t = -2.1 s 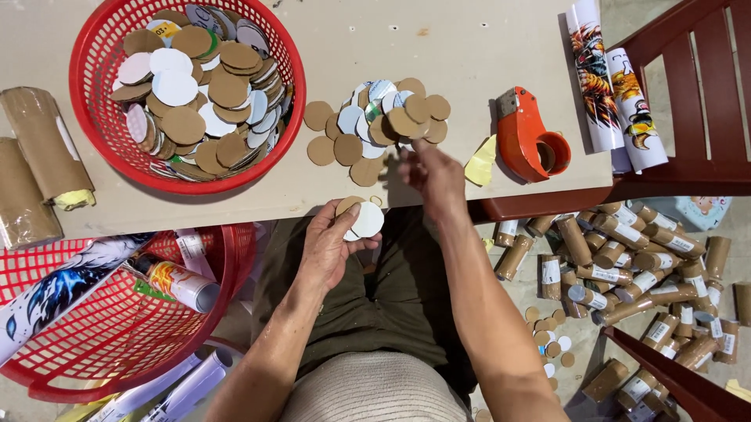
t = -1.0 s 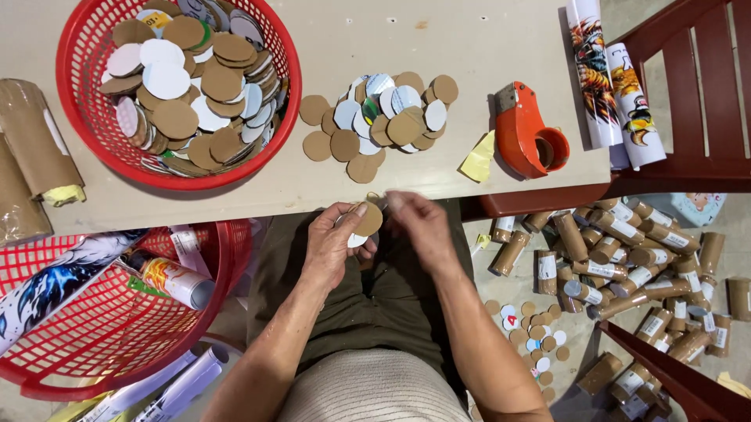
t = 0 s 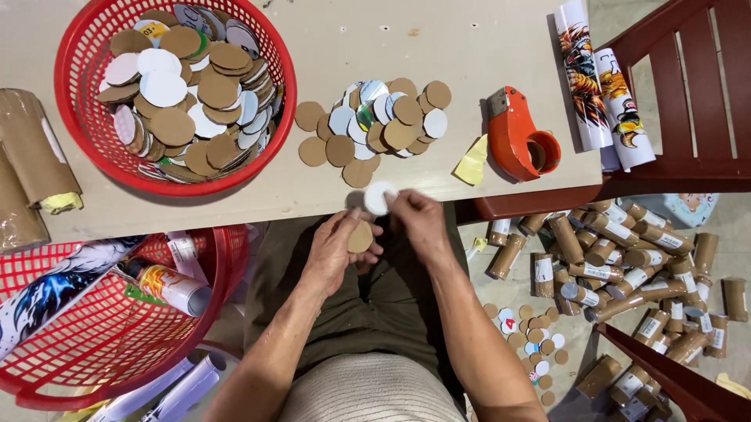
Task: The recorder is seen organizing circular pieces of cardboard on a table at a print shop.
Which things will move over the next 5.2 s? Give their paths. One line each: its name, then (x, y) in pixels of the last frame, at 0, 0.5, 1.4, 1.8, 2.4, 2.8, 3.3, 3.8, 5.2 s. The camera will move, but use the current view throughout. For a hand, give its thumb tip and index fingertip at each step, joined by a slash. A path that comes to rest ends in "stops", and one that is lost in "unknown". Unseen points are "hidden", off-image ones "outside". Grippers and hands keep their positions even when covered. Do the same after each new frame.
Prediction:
handful of cardboard discs: hidden hidden hidden (221, 99) (216, 77) (191, 72) (342, 207) (378, 234) (355, 253)
white cardboard disc: (380, 198) (397, 130) hidden hidden hidden hidden hidden hidden hidden
left hand: (356, 211)/(368, 223) (347, 207)/(361, 208) (259, 126)/(232, 70) (257, 122)/(247, 78) (237, 88)/(235, 70) (180, 67)/(166, 48) (325, 202)/(330, 181) (372, 229)/(374, 221) (359, 225)/(360, 232)
right hand: (384, 202)/(384, 213) (369, 215)/(365, 202) (384, 211)/(376, 208) (385, 217)/(378, 214) (382, 221)/(376, 215) (382, 218)/(375, 214) (376, 184)/(377, 152) (407, 211)/(392, 206) (408, 144)/(394, 148)

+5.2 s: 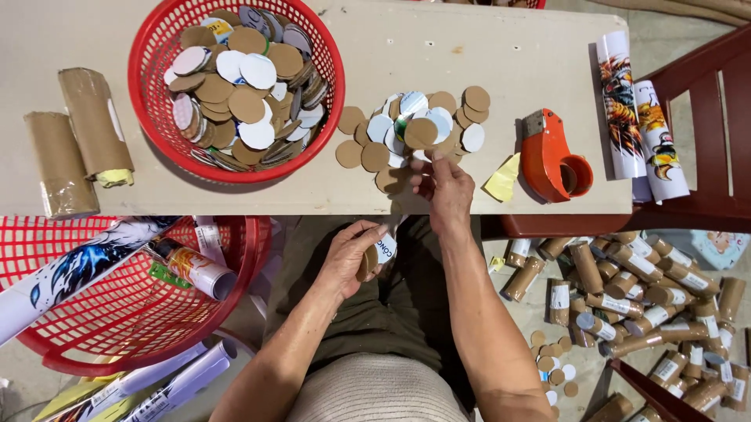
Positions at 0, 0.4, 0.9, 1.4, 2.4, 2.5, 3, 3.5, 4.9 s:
handful of cardboard discs: (375, 254) (381, 254) (376, 239) (380, 232) (371, 225) (372, 224) (372, 226) (382, 226) (378, 209)
white disc printed CÔNG TY: (385, 247) (385, 248) (379, 231) (393, 196) (421, 121) stops
left hand: (382, 227)/(383, 235) (382, 224)/(383, 228) (378, 210)/(381, 219) (377, 197)/(382, 207) (362, 204)/(371, 200) (361, 204)/(370, 201) (362, 204)/(369, 199) (376, 213)/(385, 204) (368, 196)/(380, 189)
right hand: (438, 153)/(424, 156) (387, 200)/(386, 183) (398, 176)/(400, 163) (397, 205)/(395, 208) (373, 228)/(385, 228) (372, 233)/(386, 229) (389, 219)/(391, 230) (438, 163)/(432, 158) (384, 203)/(387, 205)

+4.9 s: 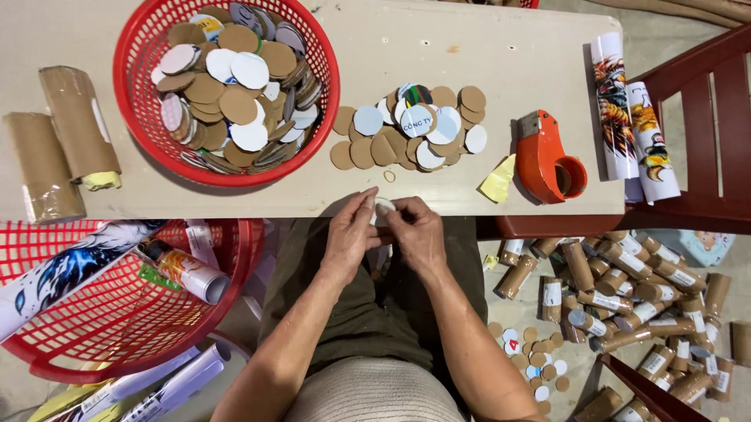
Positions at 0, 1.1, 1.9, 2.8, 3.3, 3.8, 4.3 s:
thick stack of cardboard discs: hidden (289, 80) (259, 62) (390, 247) (384, 273) (382, 271) (372, 256)
left hand: (369, 200)/(381, 193) (309, 89)/(293, 48) (264, 58)/(249, 40) (375, 239)/(392, 230) (378, 239)/(393, 243) (385, 243)/(395, 242) (368, 228)/(380, 232)
right hand: (385, 207)/(387, 209) (400, 198)/(402, 173) (409, 183)/(418, 161) (386, 244)/(401, 216) (408, 276)/(408, 241) (400, 271)/(400, 264) (425, 203)/(418, 204)

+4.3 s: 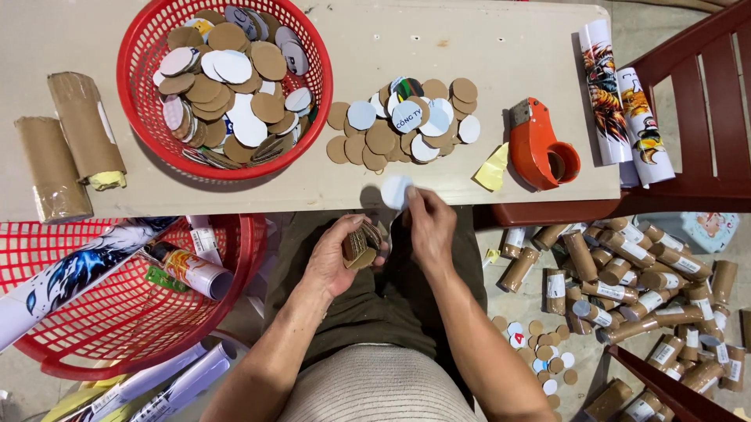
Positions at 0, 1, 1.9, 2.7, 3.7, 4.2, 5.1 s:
thick stack of cardboard discs: (361, 245) (353, 214) (343, 202) (346, 197) (344, 200) (348, 200) (352, 206)
black and white disc with red stripe: hidden hidden hidden hidden (354, 125) (320, 116) (320, 116)
pale blue cardboard disc: (397, 192) (359, 119) (359, 119) (359, 119) hidden hidden hidden
left hand: (356, 218)/(369, 221) (351, 186)/(363, 186) (335, 175)/(346, 173) (337, 171)/(353, 169) (334, 177)/(351, 177) (339, 176)/(354, 175) (346, 180)/(366, 172)
right hand: (411, 191)/(405, 193) (371, 198)/(373, 193) (371, 174)/(375, 166) (366, 179)/(365, 171) (390, 136)/(385, 150) (364, 188)/(366, 185) (365, 196)/(363, 192)

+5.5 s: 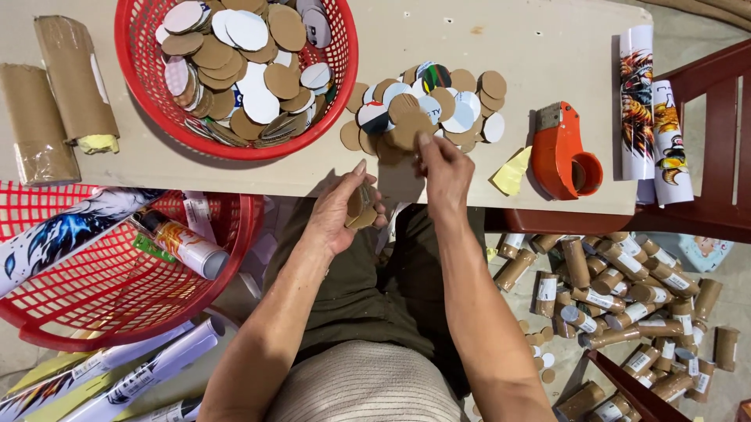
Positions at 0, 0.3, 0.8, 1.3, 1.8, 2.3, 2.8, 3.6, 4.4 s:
thick stack of cardboard discs: (360, 206) (358, 197) (368, 199) (367, 204) (377, 214) (370, 210) (367, 216) (367, 205) (330, 239)
pale blue cardboard disc: hidden hidden hidden hidden (381, 209) (375, 202) (417, 142) (412, 136) (412, 136)
brown cardboard disc: hidden hidden hidden (370, 198) (390, 182) (439, 114) hidden hidden hidden
tan cardboard disc: hidden hidden hidden hidden hidden hidden (369, 207) (374, 192) (353, 183)
left hand: (359, 168)/(373, 182) (340, 156)/(366, 169) (371, 184)/(379, 174) (376, 189)/(375, 177) (381, 186)/(385, 191) (377, 187)/(380, 194) (366, 191)/(378, 189) (369, 171)/(377, 187) (314, 194)/(339, 207)
right hand: (422, 135)/(420, 139) (391, 180)/(400, 160) (393, 178)/(390, 187) (429, 136)/(418, 145) (400, 186)/(394, 197) (444, 142)/(427, 144) (431, 147)/(423, 155) (396, 185)/(391, 184) (368, 172)/(374, 196)

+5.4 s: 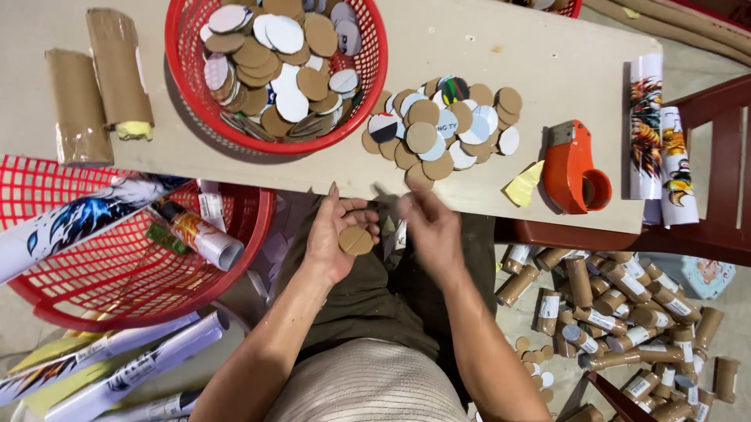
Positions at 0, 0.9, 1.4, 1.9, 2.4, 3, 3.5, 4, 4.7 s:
pile of cardboard discs: (441, 127) (438, 129) (446, 118) (457, 86) (463, 109) stops
handful of white cardboard discs: hidden hidden hidden hidden hidden hidden (277, 48) (237, 25) (396, 229)
white disc printed CÔNG TY: (445, 124) (445, 124) (453, 116) (461, 82) (467, 89) stops
left hand: (331, 190)/(364, 205) (409, 208)/(378, 140) (424, 164)/(401, 101) (431, 129)/(418, 66) (417, 151)/(411, 99) (331, 139)/(288, 48) (291, 75)/(267, 30) (252, 26)/(227, 0) (405, 220)/(403, 212)
right hand: (402, 203)/(410, 183) (424, 188)/(462, 171) (431, 169)/(489, 130) (437, 137)/(489, 98) (434, 172)/(490, 137) (436, 233)/(472, 211) (437, 232)/(472, 211) (437, 228)/(468, 207) (419, 241)/(414, 226)

